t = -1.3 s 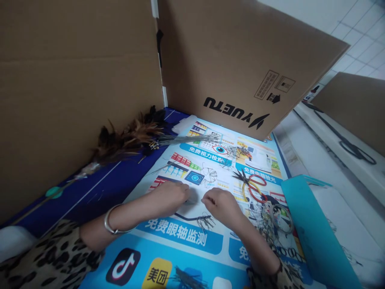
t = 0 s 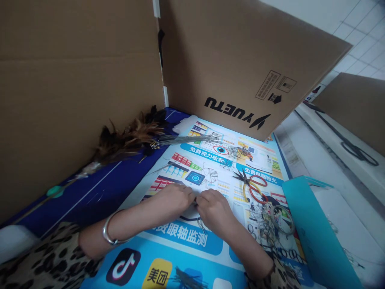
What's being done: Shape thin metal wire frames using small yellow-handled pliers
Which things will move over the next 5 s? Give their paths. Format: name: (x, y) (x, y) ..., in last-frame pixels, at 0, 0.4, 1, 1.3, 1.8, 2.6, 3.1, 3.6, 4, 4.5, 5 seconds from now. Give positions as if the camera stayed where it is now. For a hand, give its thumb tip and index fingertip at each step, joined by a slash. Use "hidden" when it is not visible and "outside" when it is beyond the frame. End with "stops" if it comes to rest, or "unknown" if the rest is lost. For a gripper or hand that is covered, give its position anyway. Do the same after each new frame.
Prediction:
thin metal wire frame: (196, 201) (197, 199) (198, 198) (198, 199) (198, 198) (199, 193) (199, 194) (202, 195) (202, 196) (198, 190) (184, 176)
bunch of short metal wire pieces: (202, 224) (202, 224) (202, 224) (202, 224) (202, 224) (202, 224) (202, 224) (202, 224) (202, 224) (193, 239) (163, 222)
left hand: (184, 200)/(188, 202) (187, 200)/(188, 205) (191, 199)/(190, 203) (193, 198)/(190, 204) (189, 201)/(190, 204) (195, 192)/(198, 194) (200, 192)/(197, 195) (202, 196)/(200, 198) (199, 194)/(201, 195) (195, 186)/(195, 189) (183, 172)/(185, 174)
right hand: (200, 203)/(200, 206) (202, 202)/(202, 208) (202, 202)/(202, 207) (201, 203)/(201, 208) (203, 203)/(201, 206) (203, 196)/(201, 195) (203, 195)/(202, 195) (205, 199)/(205, 198) (212, 218)/(208, 219) (196, 240)/(203, 223) (175, 214)/(182, 205)

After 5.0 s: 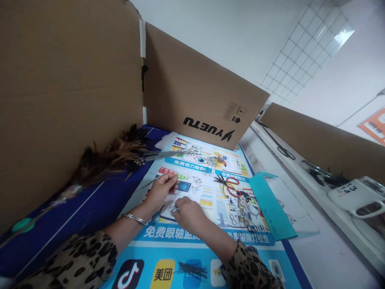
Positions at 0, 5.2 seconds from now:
small yellow-handled pliers: (226, 185) (240, 225)
right hand: (174, 213)/(177, 206) (244, 214)/(241, 223)

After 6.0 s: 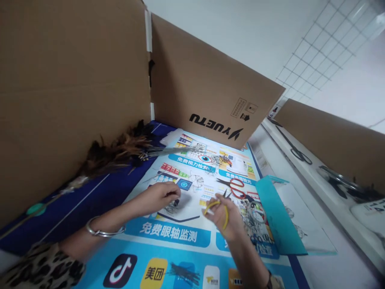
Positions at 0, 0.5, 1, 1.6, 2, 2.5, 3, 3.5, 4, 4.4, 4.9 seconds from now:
small yellow-handled pliers: (220, 207) (221, 206) (205, 212) (219, 178) (218, 178) (215, 180) (213, 182) stops
thin metal wire frame: (181, 197) (184, 196) (204, 179) (206, 166) (206, 172) (202, 175) (201, 177) stops
left hand: (177, 195)/(179, 199) (182, 193)/(182, 198) (208, 165)/(211, 165) (207, 158)/(209, 156) (208, 164)/(207, 162) (205, 166)/(204, 165) (205, 168)/(204, 167) stops
right hand: (224, 195)/(221, 194) (222, 194)/(215, 199) (209, 195)/(200, 196) (215, 178)/(217, 171) (217, 178)/(220, 172) (215, 180)/(217, 173) (214, 181)/(216, 174) (214, 181)/(215, 174) (214, 181)/(214, 175) stops

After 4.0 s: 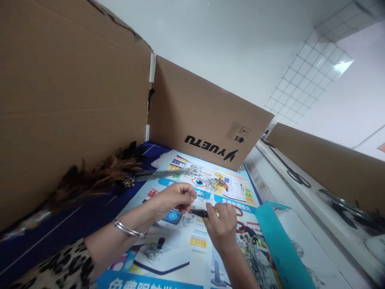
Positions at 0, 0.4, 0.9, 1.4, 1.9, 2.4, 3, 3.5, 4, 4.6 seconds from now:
small yellow-handled pliers: (205, 214) (204, 214) (203, 214) (200, 215) (202, 223) (203, 226) (202, 221) (204, 218) (204, 214) (203, 214)
thin metal wire frame: (190, 210) (189, 210) (188, 208) (187, 209) (191, 217) (191, 221) (188, 218) (189, 216) (189, 211) (187, 210)
left hand: (196, 200)/(195, 198) (195, 199)/(195, 198) (196, 199)/(193, 197) (191, 201)/(193, 202) (192, 210)/(197, 217) (191, 214)/(197, 221) (191, 210)/(194, 213) (189, 208)/(195, 211) (195, 199)/(193, 198) (197, 200)/(194, 197)
right hand: (207, 213)/(208, 205) (206, 213)/(207, 205) (203, 214)/(206, 206) (199, 217)/(205, 215) (198, 227)/(206, 225) (198, 230)/(207, 230) (200, 227)/(207, 224) (205, 221)/(211, 218) (206, 215)/(208, 206) (207, 214)/(206, 205)

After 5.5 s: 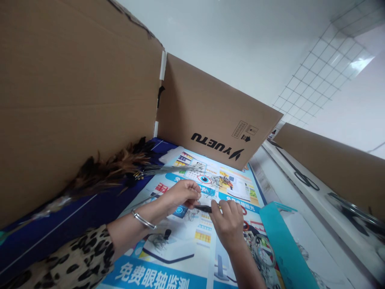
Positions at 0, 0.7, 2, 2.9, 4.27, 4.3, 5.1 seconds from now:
small yellow-handled pliers: (208, 210) (208, 210) (205, 214) (190, 222) (206, 212) (208, 211) (211, 207)
thin metal wire frame: (194, 206) (194, 206) (197, 205) (179, 213) (192, 207) stops
left hand: (202, 195)/(200, 193) (202, 196)/(200, 194) (200, 199)/(202, 202) (180, 206)/(181, 205) (158, 241)/(163, 237) (158, 241)/(163, 237) (155, 240)/(157, 237)
right hand: (214, 209)/(212, 202) (215, 209)/(212, 203) (202, 217)/(208, 219) (189, 226)/(196, 223) (200, 212)/(200, 215) (202, 211)/(201, 214) (206, 208)/(204, 211)

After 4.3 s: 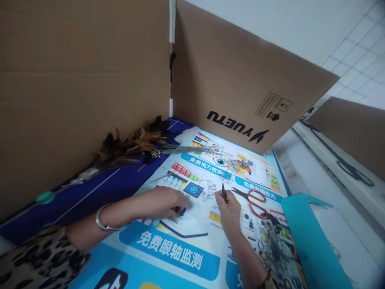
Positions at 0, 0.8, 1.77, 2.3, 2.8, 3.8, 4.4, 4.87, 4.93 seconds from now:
small yellow-handled pliers: (224, 195) (228, 191) (218, 194) (216, 195) (210, 198) (201, 208) (199, 212) (210, 201) (210, 201)
thin metal wire frame: hidden hidden hidden hidden hidden (183, 205) (183, 211) (198, 197) (196, 197)
left hand: (174, 217)/(178, 214) (172, 215)/(174, 213) (171, 214)/(170, 219) (171, 213)/(174, 217) unknown
right hand: (218, 194)/(217, 197) (223, 192)/(221, 194) (212, 195)/(212, 197) (210, 196)/(211, 198) (206, 200)/(206, 200) (205, 207)/(205, 201) (202, 210)/(203, 204) (211, 202)/(214, 195) (210, 203)/(213, 195)

